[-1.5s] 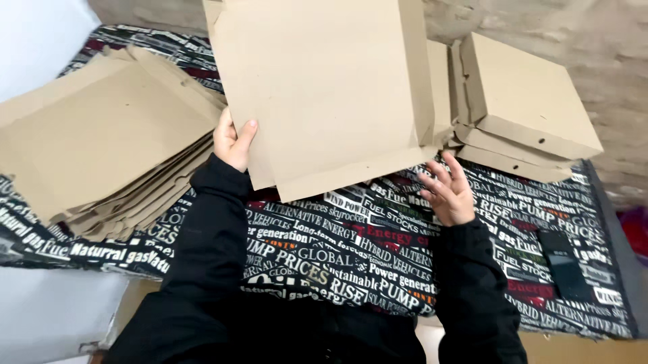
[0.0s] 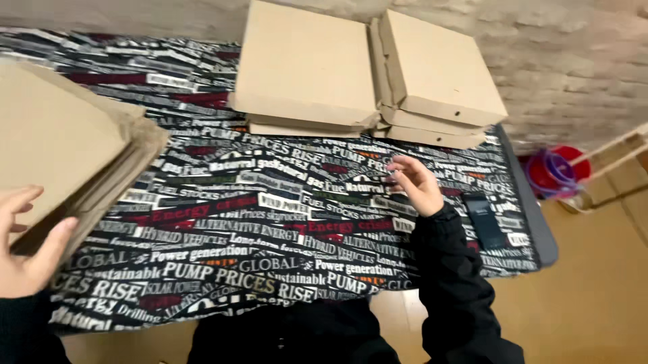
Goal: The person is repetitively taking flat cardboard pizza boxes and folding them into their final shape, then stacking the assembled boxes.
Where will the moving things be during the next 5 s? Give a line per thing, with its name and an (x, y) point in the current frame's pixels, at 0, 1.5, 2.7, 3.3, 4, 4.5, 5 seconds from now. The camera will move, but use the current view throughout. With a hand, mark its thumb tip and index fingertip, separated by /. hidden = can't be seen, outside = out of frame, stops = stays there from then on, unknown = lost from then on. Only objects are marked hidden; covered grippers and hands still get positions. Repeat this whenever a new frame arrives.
cardboard pizza box lid: (441, 66) (451, 53) (291, 223) (268, 203) (7, 149) (248, 147) (244, 168)
cardboard pizza box tray: hidden hidden hidden (296, 267) (279, 286) stops
right hand: (397, 174)/(394, 160) (508, 103)/(505, 106) (369, 268)/(375, 238) (366, 268)/(367, 244) (372, 227)/(371, 204) (371, 210)/(363, 187) (360, 235)/(355, 197)

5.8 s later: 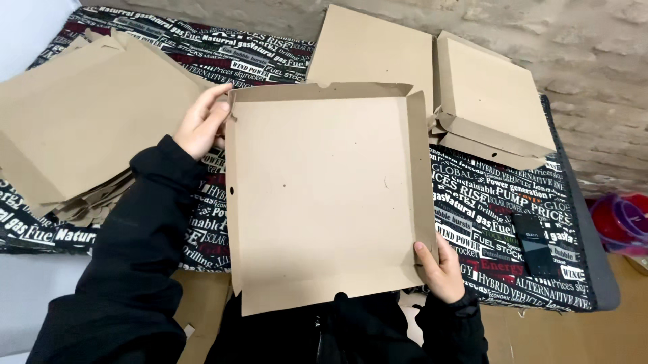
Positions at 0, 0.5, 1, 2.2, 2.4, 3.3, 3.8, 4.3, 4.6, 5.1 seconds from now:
cardboard pizza box lid: (326, 194) (318, 193) (328, 160) (85, 112) (94, 115) stops
cardboard pizza box tray: (322, 255) (322, 255) (322, 255) (322, 255) (323, 205) (322, 205) (324, 210) (322, 212) (306, 186) (133, 140)
left hand: (223, 106)/(230, 89) (213, 92)/(217, 106) (233, 187)/(242, 165) outside unknown
right hand: (420, 243)/(417, 225) (423, 243)/(420, 223) (427, 234)/(430, 210) (409, 257)/(409, 243) (401, 268)/(402, 251) (395, 277)/(396, 255) (403, 273)/(405, 250) (395, 291)/(404, 250) (386, 284)/(410, 241) (381, 263)/(391, 224)

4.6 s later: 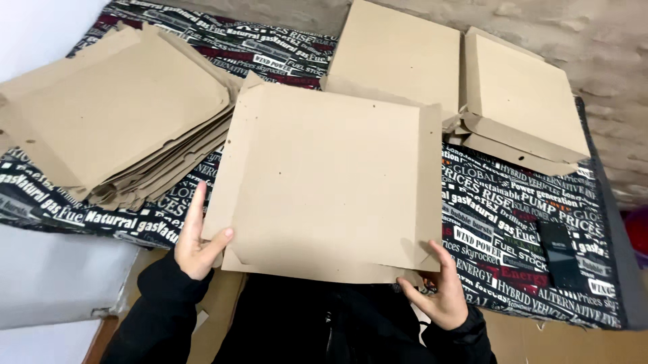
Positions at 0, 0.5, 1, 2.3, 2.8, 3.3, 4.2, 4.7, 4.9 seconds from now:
cardboard pizza box tray: (326, 182) (163, 130) (99, 106) (136, 115) stops
cardboard pizza box lid: (398, 56) (398, 56) (398, 56) (398, 56) (415, 60) (413, 58) (404, 45) (395, 153) (384, 195)
left hand: (229, 229)/(209, 187) (88, 180)/(54, 156) (46, 170)/(10, 155) (214, 144)/(195, 134) (349, 104)/(365, 75) (351, 93)/(365, 68) (344, 96)/(346, 62) (330, 222)/(333, 171) (312, 261)/(324, 211)
right hand: (402, 284)/(429, 242) (398, 263)/(410, 225) (406, 257)/(408, 232) (405, 254)/(406, 234) (405, 253)/(406, 233) (406, 253)/(407, 234) (448, 121)/(458, 115) (473, 215)/(471, 202) (465, 253)/(465, 225)

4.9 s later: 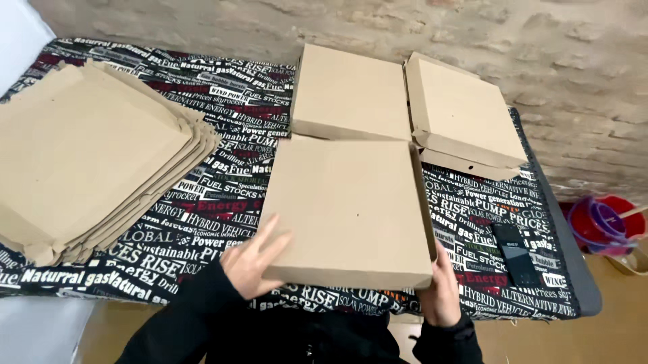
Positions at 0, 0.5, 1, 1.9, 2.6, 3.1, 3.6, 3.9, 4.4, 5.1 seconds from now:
cardboard pizza box lid: (346, 210) (266, 153) (295, 63) (327, 107) (324, 121) outside (81, 142) stops
cardboard pizza box tray: hidden (325, 229) (322, 247) (322, 247) (322, 247) (322, 247) (321, 232) (324, 226) (326, 224) (323, 228)
left hand: (284, 283)/(292, 231) (222, 237)/(204, 193) (191, 139)/(234, 142) (253, 152)/(246, 154) (240, 172)/(238, 140) outside (37, 208)/outside (177, 182)/(168, 172) (278, 150)/(278, 145) (273, 151)/(272, 152)
right hand: (430, 258)/(429, 231) (395, 278)/(403, 255) (414, 181)/(412, 165) (394, 183)/(391, 154) (403, 187)/(409, 148) (391, 180)/(389, 155) (402, 170)/(402, 161) (399, 174)/(397, 163) (395, 172)/(393, 167) (389, 174)/(390, 170)

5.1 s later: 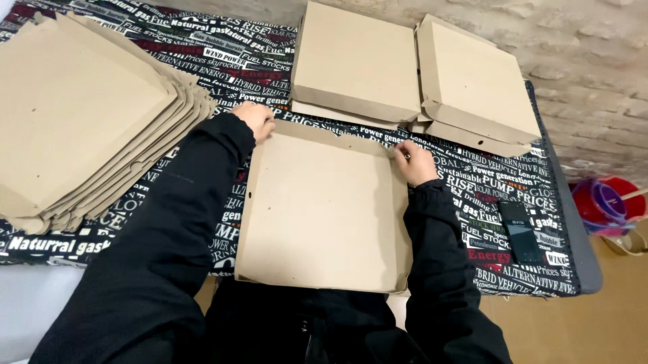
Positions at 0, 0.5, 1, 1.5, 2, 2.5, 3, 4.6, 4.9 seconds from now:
cardboard pizza box tray: (324, 207) (339, 183) (306, 100) (337, 86) (335, 82) (328, 99) (308, 100) hidden hidden
left hand: (273, 127)/(271, 128) (278, 146)/(279, 142) (234, 99)/(235, 93) (268, 137)/(265, 111) (265, 136)/(264, 117) (260, 134)/(253, 123) (245, 143)/(220, 94) unknown
right hand: (394, 153)/(395, 149) (434, 135)/(436, 130) (399, 149)/(391, 142) (411, 141)/(412, 128) (405, 141)/(403, 129) (387, 166)/(397, 126) (376, 164)/(394, 124) (512, 139)/(550, 132) (515, 130)/(544, 129)

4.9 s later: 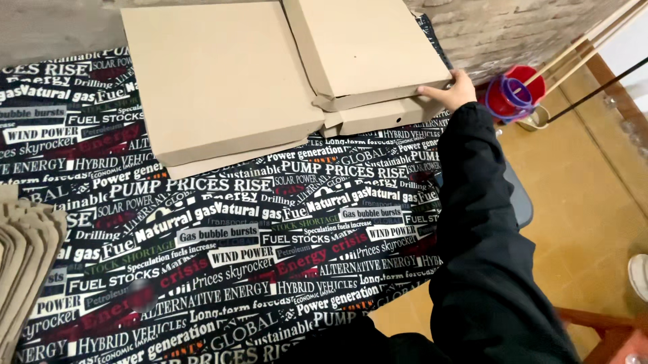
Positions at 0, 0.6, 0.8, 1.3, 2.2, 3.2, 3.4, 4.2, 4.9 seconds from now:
cardboard pizza box lid: (370, 45) (369, 47) (360, 50) (346, 150) (213, 266) (186, 232) (206, 260) (232, 294) (228, 266)
right hand: (421, 90)/(448, 75) (449, 55)/(451, 56) (443, 63)/(439, 60) (440, 187)/(435, 170) (373, 304)/(358, 260) (322, 223)/(305, 177) (347, 210)/(309, 167) (333, 187)/(322, 182) (353, 159)/(356, 137)

